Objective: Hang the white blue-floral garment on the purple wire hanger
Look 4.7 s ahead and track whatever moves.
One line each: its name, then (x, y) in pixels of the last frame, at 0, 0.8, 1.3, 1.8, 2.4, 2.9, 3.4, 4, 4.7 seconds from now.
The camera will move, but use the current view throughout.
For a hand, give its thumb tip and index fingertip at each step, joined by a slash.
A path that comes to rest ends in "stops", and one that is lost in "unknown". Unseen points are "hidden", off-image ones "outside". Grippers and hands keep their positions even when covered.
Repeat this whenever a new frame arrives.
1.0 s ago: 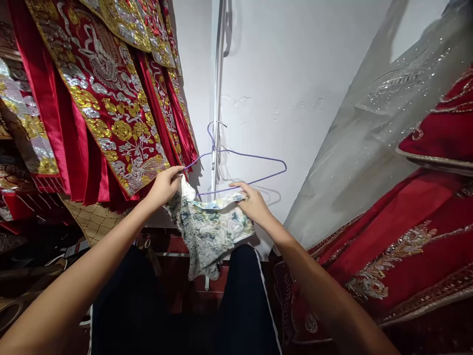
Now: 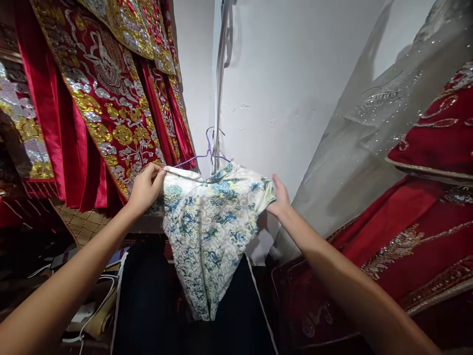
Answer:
white blue-floral garment: (211, 227) (179, 288) (212, 231) (210, 218) (205, 221) (201, 220) (199, 224) (214, 209) (207, 213)
purple wire hanger: (213, 166) (182, 213) (225, 171) (226, 163) (221, 171) stops
left hand: (167, 173)/(166, 175) (202, 190)/(208, 202) (173, 212)/(183, 212) (189, 225)/(187, 220) (205, 254)/(208, 248) (201, 264)/(207, 251) (184, 251)/(175, 245) (221, 250)/(223, 245) (220, 229)/(218, 218)
right hand: (274, 169)/(251, 174) (205, 237)/(209, 199) (241, 195)/(250, 169) (238, 185)/(249, 158) (225, 236)/(215, 250) (218, 232)/(215, 243) (237, 236)/(240, 248) (220, 245)/(215, 256) (224, 179)/(220, 184)

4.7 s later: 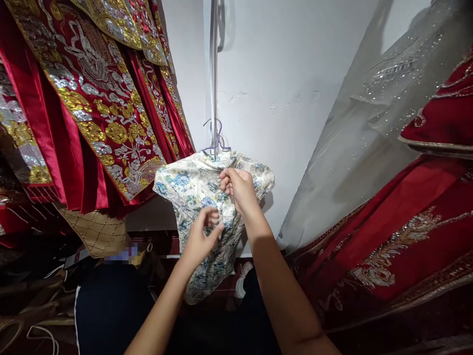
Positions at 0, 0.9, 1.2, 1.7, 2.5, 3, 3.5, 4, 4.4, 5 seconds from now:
white blue-floral garment: (209, 207) (209, 205) (204, 213) (208, 213) (225, 220) (228, 263) (221, 283) (220, 279) (211, 243) (221, 237)
left hand: (223, 222)/(221, 212) (186, 151)/(186, 153) (208, 166)/(206, 167) (166, 163)/(166, 166) (208, 225)/(210, 228) (220, 227)/(223, 226) (233, 244)/(237, 243) (207, 246)/(203, 265) (187, 222)/(186, 229) (189, 238)/(182, 242)
right hand: (224, 171)/(220, 177) (224, 194)/(220, 202) (213, 172)/(211, 180) (214, 202)/(211, 208) (244, 228)/(246, 236) (238, 228)/(235, 234) (226, 235)/(221, 242) (225, 249)/(218, 240) (227, 184)/(225, 178) (249, 193)/(248, 191)

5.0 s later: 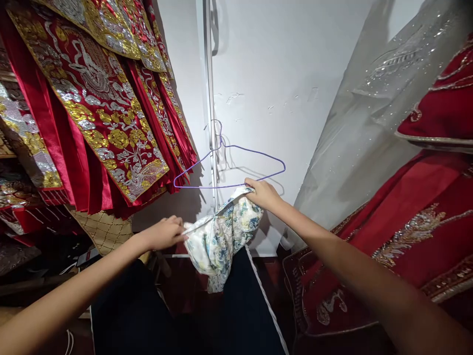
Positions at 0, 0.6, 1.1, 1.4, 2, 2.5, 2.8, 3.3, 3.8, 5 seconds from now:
white blue-floral garment: (220, 237) (217, 230) (215, 228) (208, 223) (214, 218) (219, 221) (222, 216) (220, 213) (175, 288) (220, 228)
purple wire hanger: (228, 165) (228, 165) (228, 165) (222, 166) (217, 164) (214, 162) (216, 157) (226, 155) (184, 217) (211, 186)
left hand: (189, 237)/(182, 242) (174, 196)/(168, 205) (160, 189)/(159, 193) (173, 168)/(176, 170) (184, 161)/(190, 160) (187, 162)/(185, 165) (175, 159)/(177, 160) (214, 176)/(220, 164) (196, 221)/(202, 224) (221, 226)/(219, 210)
right hand: (248, 193)/(247, 191) (251, 194)/(249, 196) (248, 192)/(248, 193) (241, 192)/(243, 197) (261, 180)/(260, 178) (256, 159)/(236, 170) (266, 168)/(263, 175) (286, 169)/(275, 166) (214, 298)/(202, 272) (264, 189)/(261, 195)

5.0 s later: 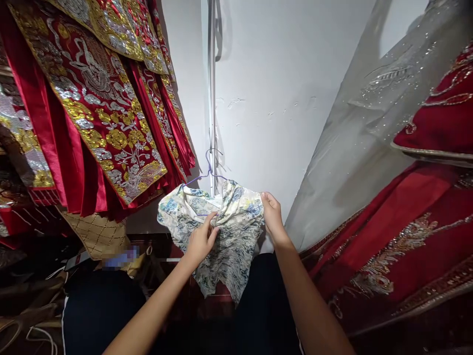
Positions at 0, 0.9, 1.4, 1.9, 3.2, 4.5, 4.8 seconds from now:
white blue-floral garment: (218, 232) (211, 223) (212, 224) (207, 222) (206, 225) (198, 248) (189, 267)
left hand: (218, 230)/(217, 213) (216, 250)/(217, 241) (214, 248)/(211, 243) (220, 241)/(218, 252) (209, 215)/(208, 220) (159, 209)/(158, 209) (174, 228)/(181, 225)
right hand: (262, 193)/(260, 199) (214, 252)/(212, 257) (217, 256)/(222, 265) (219, 254)/(221, 261) (214, 181)/(212, 186) (241, 241)/(242, 241) (210, 230)/(204, 236)

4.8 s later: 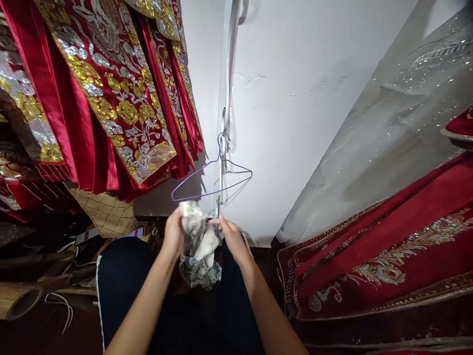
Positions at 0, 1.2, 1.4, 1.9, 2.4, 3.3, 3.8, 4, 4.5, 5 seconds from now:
white blue-floral garment: (200, 248) (216, 229) (211, 230) (222, 219) (223, 221) (213, 277) (210, 229) (222, 206) (219, 215) (213, 219)
purple wire hanger: (216, 179) (216, 179) (238, 179) (231, 171) (224, 166) (206, 203) (225, 186) (243, 163) (227, 178) (230, 175)
left hand: (185, 211)/(191, 209) (175, 204)/(174, 202) (190, 185)/(195, 181) (184, 177)/(186, 177) (183, 172)/(179, 175) (218, 179)/(217, 185) (188, 197)/(200, 203) (193, 207)/(203, 210) (194, 229)/(193, 225) (206, 240)/(211, 235)
right hand: (221, 215)/(213, 221) (244, 194)/(243, 197) (240, 200)/(237, 203) (272, 185)/(268, 179) (272, 185)/(261, 186) (228, 224)/(225, 192) (257, 204)/(264, 180) (260, 184)/(272, 161) (258, 205)/(267, 188) (220, 242)/(221, 251)

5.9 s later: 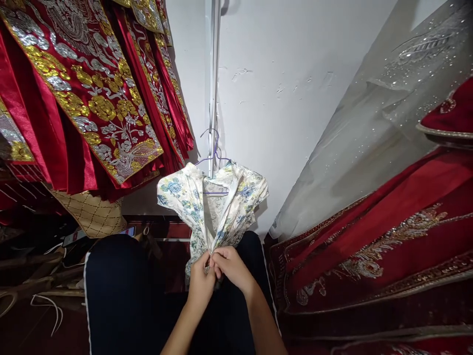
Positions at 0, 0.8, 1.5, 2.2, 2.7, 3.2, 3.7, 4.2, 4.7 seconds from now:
white blue-floral garment: (212, 212) (210, 213) (203, 216) (229, 243) (217, 244) (198, 242) (198, 230) (216, 216) (215, 217)
purple wire hanger: (213, 177) (213, 177) (213, 177) (213, 177) (213, 177) (213, 177) (221, 176) (215, 167) (211, 166)
left hand: (215, 266)/(217, 268) (211, 201)/(215, 187) (160, 202)/(159, 200) (235, 246)/(244, 245) (197, 244)/(180, 252) (172, 238)/(156, 245) (178, 178)/(185, 170) (169, 166)/(171, 165) (179, 172)/(173, 168)
right hand: (211, 260)/(210, 269) (219, 190)/(215, 196) (208, 229)/(205, 238) (235, 220)/(215, 223) (240, 205)/(233, 196) (220, 195)/(218, 197) (227, 205)/(220, 207) (259, 184)/(259, 187) (275, 177)/(253, 180)

